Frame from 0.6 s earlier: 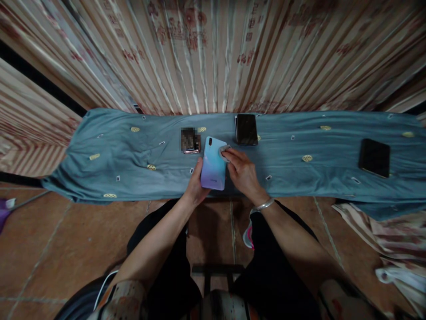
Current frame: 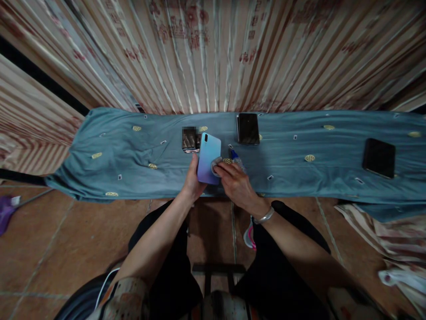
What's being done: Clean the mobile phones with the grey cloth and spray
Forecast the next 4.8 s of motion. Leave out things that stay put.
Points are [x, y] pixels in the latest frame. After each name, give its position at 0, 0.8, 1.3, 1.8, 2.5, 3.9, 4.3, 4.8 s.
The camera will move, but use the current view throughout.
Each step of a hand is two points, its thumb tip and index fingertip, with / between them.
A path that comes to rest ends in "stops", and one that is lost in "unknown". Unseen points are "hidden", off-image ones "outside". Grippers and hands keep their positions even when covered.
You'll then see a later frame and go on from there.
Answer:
blue-purple gradient smartphone: [209, 159] [211, 158] [212, 159] [204, 158] [211, 160] [226, 168] [220, 171] [216, 171]
small grey cloth: [217, 166] [207, 171] [208, 168] [208, 173] [224, 168] [241, 174] [240, 176] [245, 159]
left hand: [195, 152]/[214, 152] [193, 152]/[219, 156] [199, 154]/[217, 159] [189, 149]/[212, 156] [212, 158]/[216, 156] [211, 159]/[209, 157] [212, 164]/[223, 165] [203, 162]/[224, 163]
right hand: [223, 174]/[210, 168] [213, 184]/[200, 176] [215, 181]/[201, 173] [214, 188]/[202, 186] [231, 166]/[230, 162] [239, 158]/[243, 164] [237, 161]/[239, 165] [248, 148]/[247, 150]

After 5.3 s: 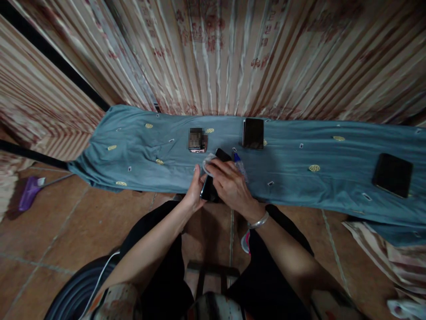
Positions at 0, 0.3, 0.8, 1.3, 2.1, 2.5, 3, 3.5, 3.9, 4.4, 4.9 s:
blue-purple gradient smartphone: [214, 174] [213, 172] [217, 178] [216, 179] [192, 174] [184, 170] [186, 172] [192, 167] [189, 164] stops
small grey cloth: [208, 164] [207, 165] [220, 154] [216, 158] [209, 158] [195, 160] [198, 168] [202, 175] [201, 184] [202, 180] [188, 182]
left hand: [199, 162]/[219, 170] [198, 163]/[215, 169] [212, 168]/[225, 170] [213, 170]/[222, 177] [181, 166]/[199, 170] [173, 166]/[189, 164] [178, 167]/[189, 169] [181, 163]/[194, 159] [177, 158]/[197, 158] [173, 157]/[194, 155] [175, 161]/[197, 160]
right hand: [215, 174]/[201, 167] [209, 183]/[197, 175] [224, 168]/[214, 152] [218, 163]/[211, 155] [205, 152]/[204, 155] [190, 158]/[194, 158] [194, 165]/[196, 166] [198, 171]/[201, 174] [196, 180]/[198, 182] [205, 178]/[201, 175] [191, 190]/[181, 185]

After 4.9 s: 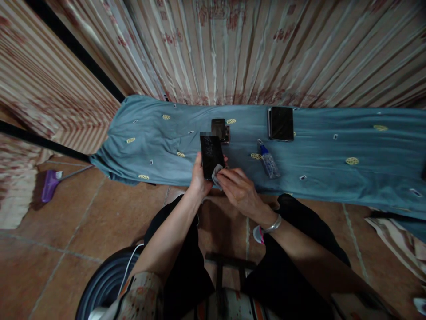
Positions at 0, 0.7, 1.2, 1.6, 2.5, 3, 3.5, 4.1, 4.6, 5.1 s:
blue-purple gradient smartphone: [212, 157] [221, 159] [227, 164] [229, 170] [235, 169] [235, 168] [235, 165] [235, 160] [227, 154] [221, 154]
small grey cloth: [217, 174] [216, 171] [222, 162] [229, 155] [240, 151] [242, 154] [240, 157] [241, 158] [235, 166] [231, 171]
left hand: [198, 152]/[221, 151] [210, 156]/[221, 163] [217, 158]/[227, 158] [223, 163]/[233, 155] [230, 160]/[239, 159] [230, 158]/[239, 158] [230, 156]/[238, 156] [229, 152]/[235, 151] [217, 146]/[228, 148] [210, 148]/[229, 145]
right hand: [222, 183]/[210, 177] [224, 180]/[210, 168] [228, 170]/[217, 157] [234, 163]/[226, 149] [244, 156]/[237, 142] [245, 155]/[239, 144] [244, 162]/[238, 150] [245, 167]/[237, 155] [240, 175]/[231, 163] [237, 181]/[226, 168]

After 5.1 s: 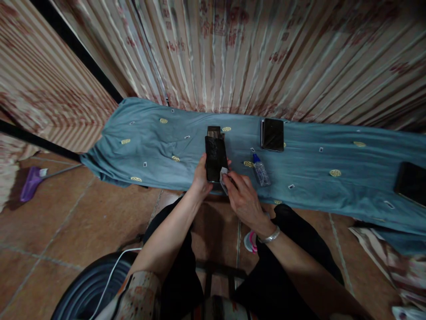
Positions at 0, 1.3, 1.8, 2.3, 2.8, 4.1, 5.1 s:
blue-purple gradient smartphone: [216, 160] [226, 164] [232, 173] [235, 175] [235, 173] [226, 167] [214, 161]
small grey cloth: [224, 178] [220, 170] [231, 157] [237, 152] [243, 156] [234, 169] [227, 185]
left hand: [205, 154]/[223, 153] [213, 157]/[228, 158] [225, 163]/[233, 156] [233, 166]/[238, 162] [234, 164]/[240, 163] [221, 157]/[230, 160] [203, 153]/[221, 154]
right hand: [229, 187]/[220, 174] [226, 181]/[215, 166] [235, 167]/[227, 152] [241, 160]/[235, 145] [247, 158]/[240, 147] [237, 167]/[230, 164] [229, 186]/[223, 182]

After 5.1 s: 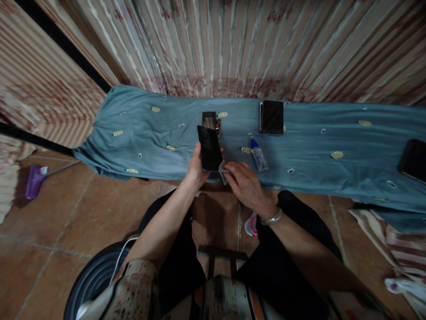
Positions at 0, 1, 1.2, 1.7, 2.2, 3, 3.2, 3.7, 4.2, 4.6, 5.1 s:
blue-purple gradient smartphone: [210, 149] [212, 151] [215, 152] [223, 161] [223, 163] [219, 160] [217, 159] [218, 160] [223, 166] [222, 163] [219, 157]
small grey cloth: [223, 172] [208, 166] [209, 163] [218, 150] [224, 145] [227, 146] [225, 147] [221, 148] [227, 144] [219, 149] [212, 163]
left hand: [197, 141]/[217, 142] [196, 141]/[221, 143] [199, 142]/[217, 151] [211, 150]/[229, 145] [216, 150]/[228, 146] [209, 148]/[224, 141] [206, 147]/[222, 141] [208, 149]/[222, 142] [213, 148]/[228, 144] [207, 149]/[226, 143] [207, 147]/[219, 151]
right hand: [225, 173]/[219, 170] [214, 172]/[200, 164] [216, 169]/[203, 159] [223, 158]/[213, 145] [229, 151]/[220, 138] [231, 150]/[224, 139] [229, 153]/[221, 140] [226, 157]/[217, 144] [232, 153]/[223, 136] [225, 162]/[212, 150] [218, 175]/[204, 169]

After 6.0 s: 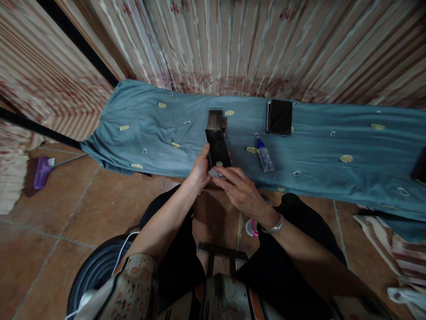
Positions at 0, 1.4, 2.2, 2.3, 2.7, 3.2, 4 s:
blue-purple gradient smartphone: [218, 152] [225, 157] [231, 166] [230, 165] [229, 162] [226, 159] [221, 153]
small grey cloth: [216, 171] [218, 167] [234, 146] [235, 145] [238, 147] [232, 153] [228, 168]
left hand: [208, 143]/[225, 144] [210, 144]/[231, 144] [223, 149]/[237, 146] [222, 149]/[236, 145] [219, 147]/[234, 143] [215, 145]/[232, 143] [205, 138]/[226, 137]
right hand: [222, 184]/[209, 181] [226, 177]/[211, 166] [241, 157]/[230, 141] [241, 157]/[230, 140] [243, 155]/[234, 141] [239, 161]/[227, 150] [235, 177]/[222, 165]

